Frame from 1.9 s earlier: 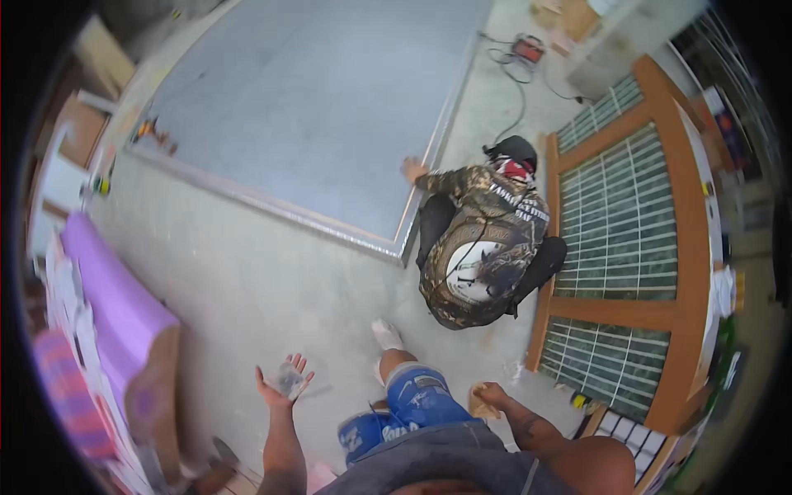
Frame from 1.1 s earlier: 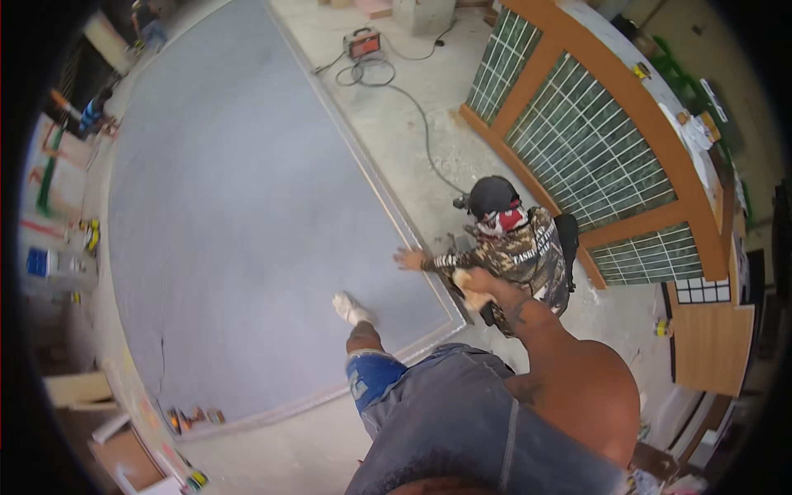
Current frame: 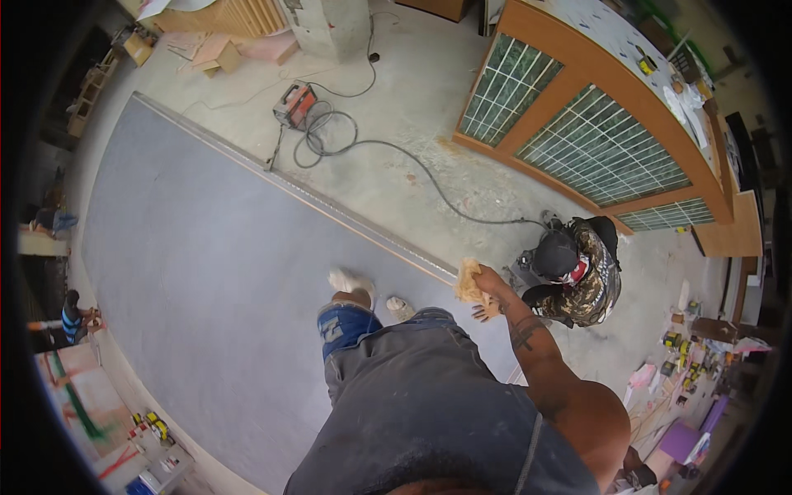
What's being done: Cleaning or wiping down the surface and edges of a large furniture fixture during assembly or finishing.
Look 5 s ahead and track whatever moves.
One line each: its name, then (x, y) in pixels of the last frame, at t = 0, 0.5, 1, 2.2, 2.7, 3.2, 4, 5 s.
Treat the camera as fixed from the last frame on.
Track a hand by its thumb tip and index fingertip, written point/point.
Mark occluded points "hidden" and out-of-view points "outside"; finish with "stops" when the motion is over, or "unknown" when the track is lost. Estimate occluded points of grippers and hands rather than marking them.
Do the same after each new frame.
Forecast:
crumpled tan-stained rag: (469, 282) (445, 218) (436, 57) (519, 18) (522, 7) (515, 22) (514, 26) (508, 32)
left hand: (326, 376)/(339, 378) (238, 215)/(245, 231) (274, 130)/(278, 144) unknown
right hand: (473, 276)/(472, 272) (461, 211)/(454, 208) (453, 52)/(444, 49) (521, 9)/(516, 28) (525, 2)/(515, 12) (524, 15)/(510, 30) (525, 19)/(514, 32) (519, 24)/(510, 38)

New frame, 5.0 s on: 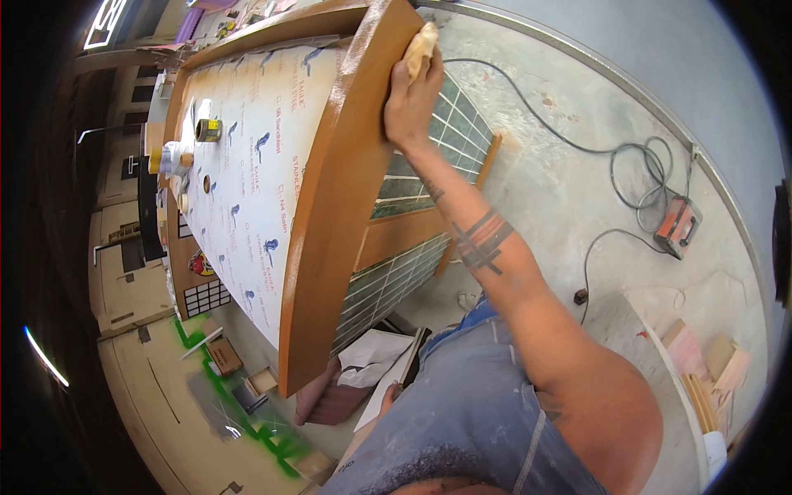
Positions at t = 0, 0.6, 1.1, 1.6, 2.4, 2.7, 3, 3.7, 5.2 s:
crumpled tan-stained rag: (421, 49) (389, 29) (368, 76) (385, 68) (315, 341) (338, 223) (311, 356) (334, 239) (311, 321)
left hand: (383, 377)/(392, 378) (388, 378)/(398, 380) (395, 379)/(404, 382) (395, 385)/(406, 386) (384, 392)/(395, 389) (386, 399)/(396, 394) (381, 391)/(392, 386) (380, 397)/(390, 390) (378, 402)/(389, 390)
right hand: (391, 71)/(421, 45) (359, 54)/(388, 9) (342, 120)/(375, 64) (365, 95)/(400, 55) (318, 361)/(297, 351) (318, 251)/(345, 202) (318, 363)/(300, 362) (322, 264)/(339, 210) (317, 338)/(298, 325)

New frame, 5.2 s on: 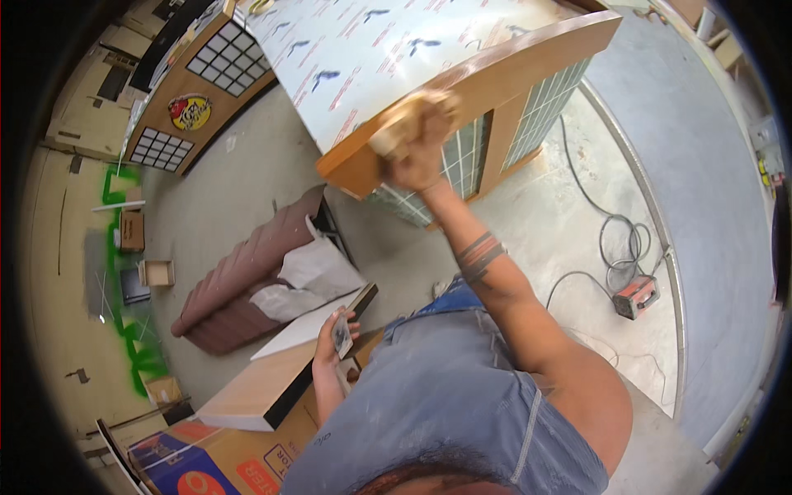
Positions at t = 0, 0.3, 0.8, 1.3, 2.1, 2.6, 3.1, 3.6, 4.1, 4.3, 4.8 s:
crumpled tan-stained rag: (408, 124) (602, 35) (594, 26) (615, 144) (623, 165) (619, 162) (615, 163) stops
flat rectangular metal scraper: (342, 335) (350, 333) (441, 261) (554, 121) (597, 36) (610, 28) stops
left hand: (334, 313)/(345, 307) (336, 313)/(353, 306) (430, 265)/(455, 234) (565, 129)/(551, 116) (598, 38)/(592, 29) (612, 32)/(607, 25) (613, 30)/(607, 24) (616, 30)/(611, 26) (616, 31)/(612, 29) stops
right hand: (386, 152)/(391, 118) (595, 31)/(602, 28) (577, 29)/(601, 28) (632, 141)/(618, 134) (634, 162)/(622, 159) (629, 160)/(617, 157) (626, 162)/(614, 160) stops

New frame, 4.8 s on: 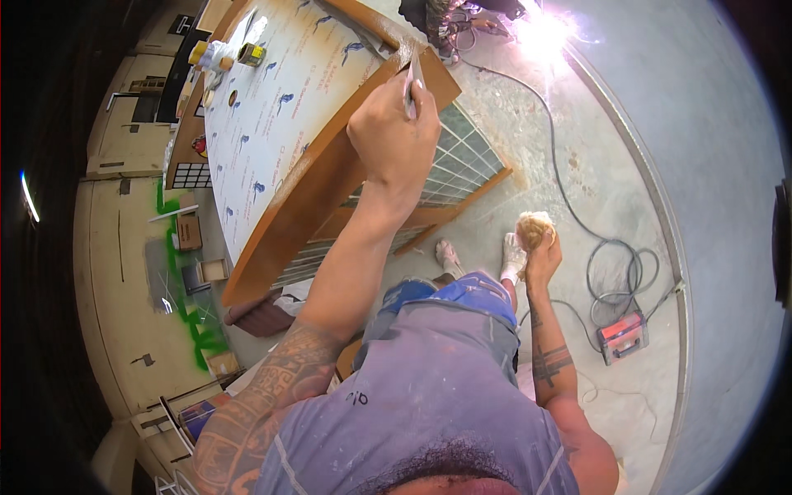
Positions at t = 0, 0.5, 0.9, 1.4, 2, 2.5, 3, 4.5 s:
crumpled tan-stained rag: (535, 230) (535, 232) (534, 232) (537, 235) (493, 232) (441, 211) (460, 228) (432, 240)
flat rectangular metal scraper: (413, 82) (413, 80) (411, 73) (412, 73) (480, 260) (460, 236) (463, 239) (432, 102)
left hand: (419, 86)/(417, 91) (419, 83)/(415, 73) (417, 76)/(411, 67) (419, 74)/(413, 80) (457, 242)/(475, 237) (439, 224)/(457, 220) (460, 247)/(472, 242) (438, 214)/(447, 216)
right hand: (549, 229)/(539, 223) (551, 230)/(541, 223) (549, 232)/(539, 225) (551, 236)/(541, 229) (509, 220)/(487, 219) (511, 200)/(516, 186) (448, 257)/(472, 205) (430, 120)/(435, 72)

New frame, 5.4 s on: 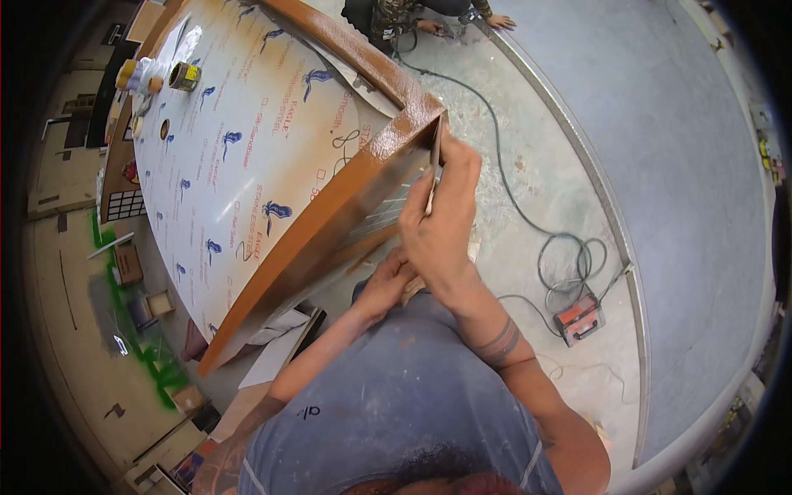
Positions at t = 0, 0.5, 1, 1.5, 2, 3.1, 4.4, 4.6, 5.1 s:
crumpled tan-stained rag: (413, 287) (414, 287) (412, 250) (422, 265) (426, 263) (404, 302) (448, 295) (457, 293) (460, 292)
flat rectangular metal scraper: (436, 158) (436, 159) (463, 210) (481, 178) (486, 166) (540, 155) (462, 168) (454, 164) (482, 182)
left hand: (419, 266)/(421, 258) (420, 265)/(421, 252) (410, 258)/(421, 257) (420, 259)/(433, 260) (424, 255)/(437, 256) (385, 287)/(391, 279) unknown
right hand: (429, 180)/(440, 131) (426, 180)/(440, 133) (466, 230)/(455, 194) (459, 162)/(473, 163) (476, 123)/(476, 118) (559, 119)/(547, 126) (455, 136)/(450, 149) (453, 126)/(447, 143) (472, 151)/(468, 163)

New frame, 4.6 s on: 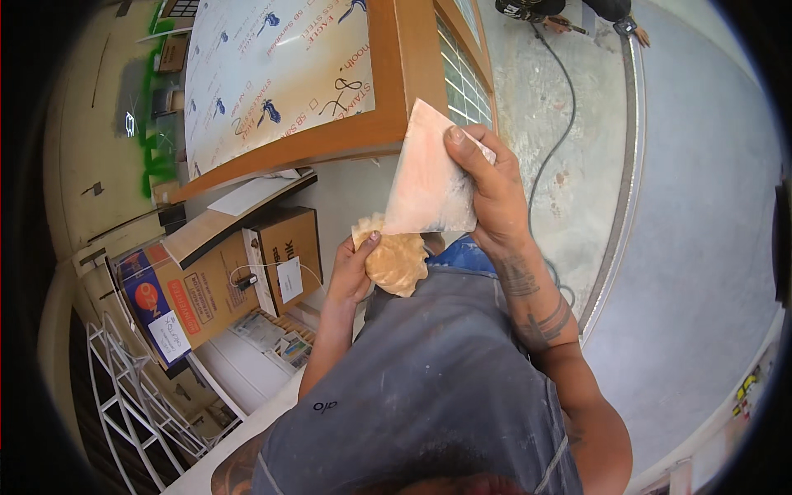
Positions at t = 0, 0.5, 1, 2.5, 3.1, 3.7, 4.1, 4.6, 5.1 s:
crumpled tan-stained rag: (394, 259) (396, 259) (396, 257) (404, 253) (408, 249) (349, 210) (337, 154) (387, 131) (440, 95)
flat rectangular metal scraper: (432, 173) (471, 193) (513, 165) (482, 160) (479, 216) (579, 158) (576, 159) (600, 177) (605, 185)
left hand: (375, 235)/(385, 228) (379, 239)/(389, 233) (378, 238)/(389, 232) (389, 232)/(398, 226) (393, 229)/(401, 222) (303, 224)/(314, 198) (361, 145)/(326, 142) (443, 113)/(357, 111) (496, 107)/(439, 71)
right hand: (458, 137)/(445, 146) (484, 159)/(474, 166) (505, 144)/(507, 143) (477, 161)/(478, 150) (487, 215)/(465, 111) (565, 139)/(566, 100) (560, 144)/(554, 113) (586, 160)/(581, 137) (584, 171)/(589, 148)

